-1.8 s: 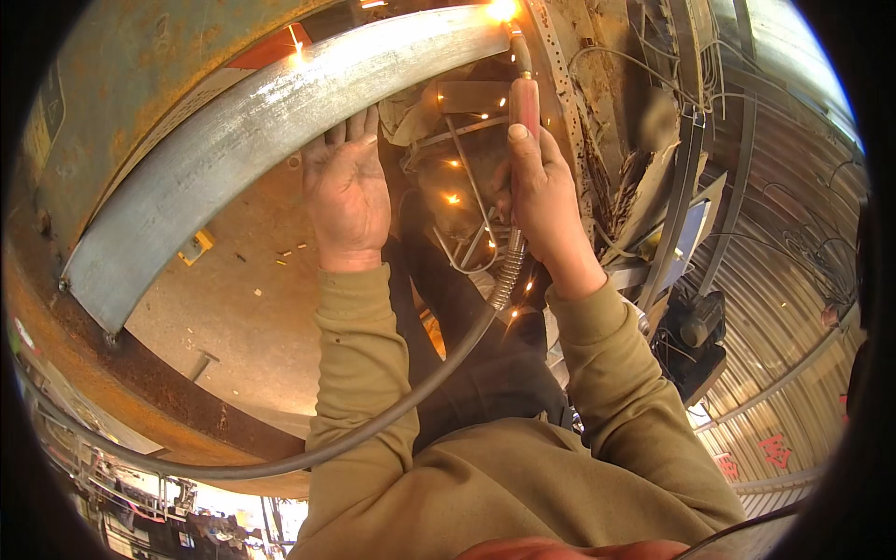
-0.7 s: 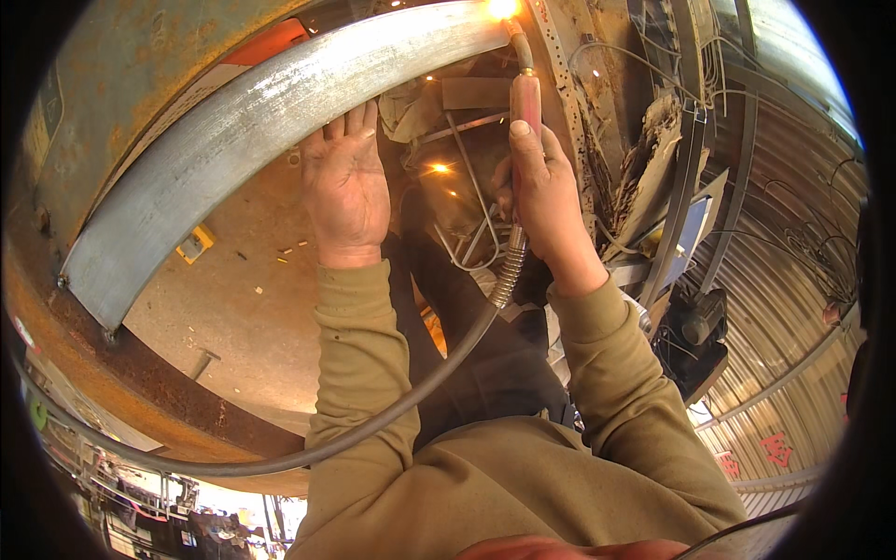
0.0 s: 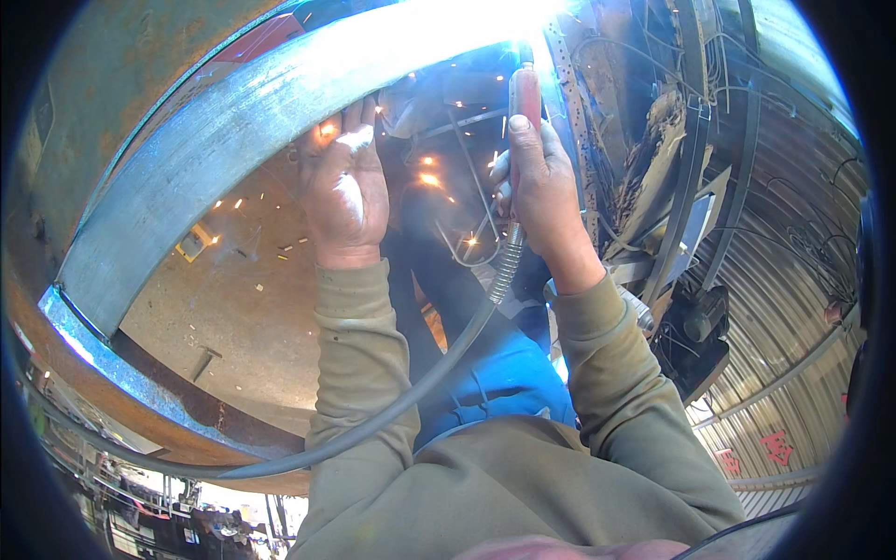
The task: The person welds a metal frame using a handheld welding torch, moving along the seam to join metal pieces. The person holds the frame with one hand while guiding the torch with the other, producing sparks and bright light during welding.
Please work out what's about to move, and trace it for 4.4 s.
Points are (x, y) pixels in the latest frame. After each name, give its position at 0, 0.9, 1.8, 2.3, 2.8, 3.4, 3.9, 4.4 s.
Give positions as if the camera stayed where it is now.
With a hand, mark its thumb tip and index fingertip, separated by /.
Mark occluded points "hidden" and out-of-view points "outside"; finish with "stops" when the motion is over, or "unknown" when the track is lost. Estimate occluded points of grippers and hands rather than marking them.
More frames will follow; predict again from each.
right hand: (517, 118)/(504, 127) (515, 123)/(504, 129) (510, 126)/(507, 127) (515, 128)/(504, 133) (512, 132)/(503, 135) (515, 129)/(507, 140) (512, 130)/(506, 131) (515, 136)/(506, 147)

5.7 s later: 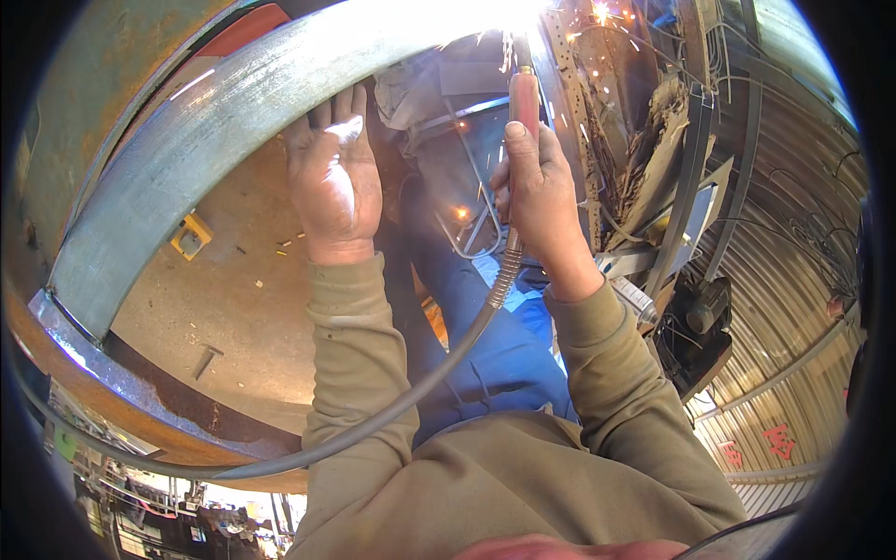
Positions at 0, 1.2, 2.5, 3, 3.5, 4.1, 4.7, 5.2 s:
red-handled welding torch: (524, 106) (528, 107) (532, 115) (532, 111) (532, 110) (561, 143) (381, 374) (210, 394)
left hand: (339, 123)/(302, 63) (345, 125)/(301, 64) (350, 119)/(303, 59) (343, 119)/(301, 61) (344, 123)/(302, 61) (347, 120)/(307, 63) (486, 400)/(473, 367) outside/(370, 555)
right hand: (510, 126)/(505, 130) (521, 123)/(506, 134) (523, 133)/(510, 139) (524, 129)/(507, 141) (526, 128)/(509, 140) (567, 157)/(534, 158) (434, 377)/(363, 389) (239, 396)/(252, 431)

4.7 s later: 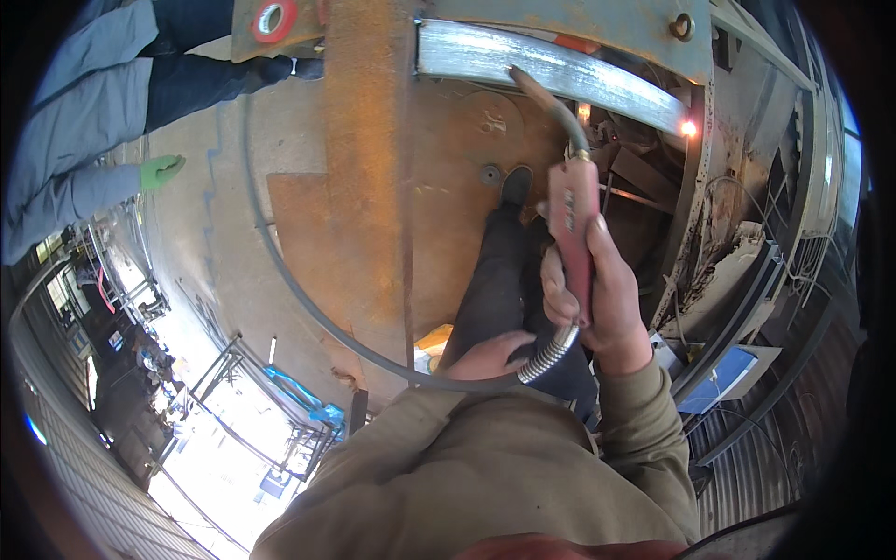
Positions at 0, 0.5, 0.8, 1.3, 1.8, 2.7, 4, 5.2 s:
red-handled welding torch: (573, 207) (529, 129) (501, 189) (483, 190) (482, 190) (480, 196) (467, 145) (468, 151)
left hand: (527, 362)/(532, 335) (389, 380)/(412, 360) (337, 121)/(322, 108) (335, 120)/(325, 114) stops
right hand: (603, 215)/(543, 220) (553, 138)/(506, 168) (523, 198)/(480, 232) (498, 202)/(462, 220) (495, 201)/(461, 234) (491, 209)/(453, 227) (470, 161)/(444, 171) (471, 165)/(442, 187)

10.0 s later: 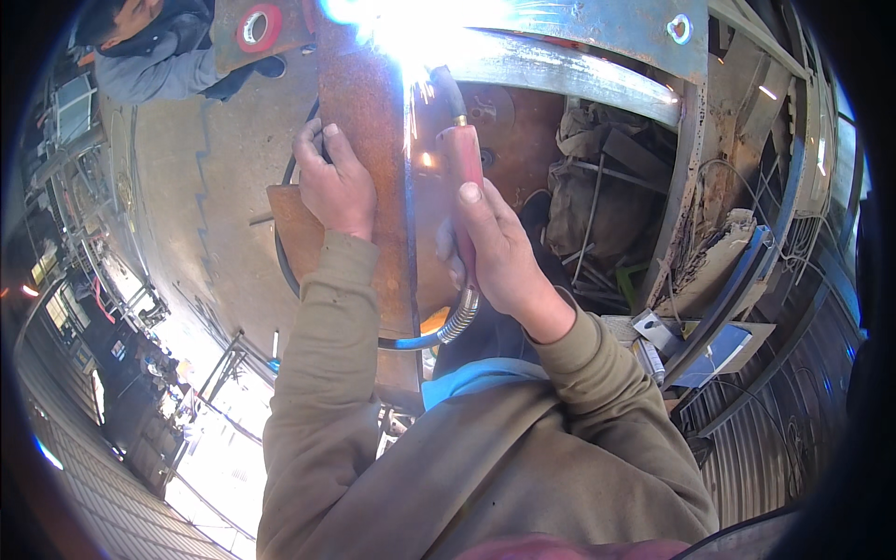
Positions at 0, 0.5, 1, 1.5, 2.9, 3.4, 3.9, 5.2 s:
left hand: (331, 128)/(315, 125) (333, 126)/(319, 122) (329, 118)/(315, 106) outside outside outside outside outside
right hand: (465, 182)/(438, 181) (462, 184)/(437, 196) (459, 181)/(434, 193) (457, 180)/(432, 187) (470, 186)/(437, 192) (465, 190)/(438, 207) (465, 189)/(439, 210) (463, 178)/(439, 191)

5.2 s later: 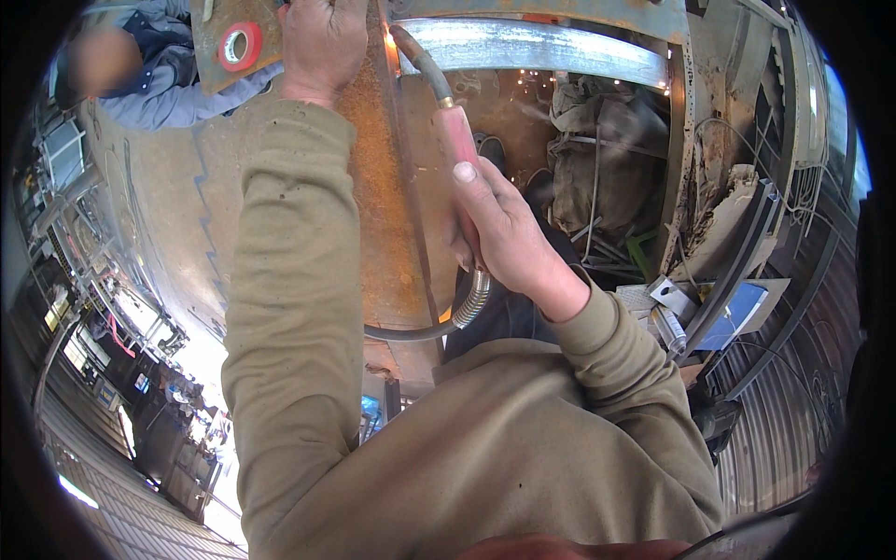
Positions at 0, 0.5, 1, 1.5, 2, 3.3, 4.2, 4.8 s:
red-handled welding torch: (456, 141) (458, 141) (461, 161) stops
right hand: (460, 163)/(440, 180) (463, 165)/(437, 170) (467, 180)/(442, 191) (463, 181)/(442, 197) (463, 181)/(444, 201) (459, 180)/(441, 181) (460, 180)/(442, 191) (463, 180)/(443, 183)

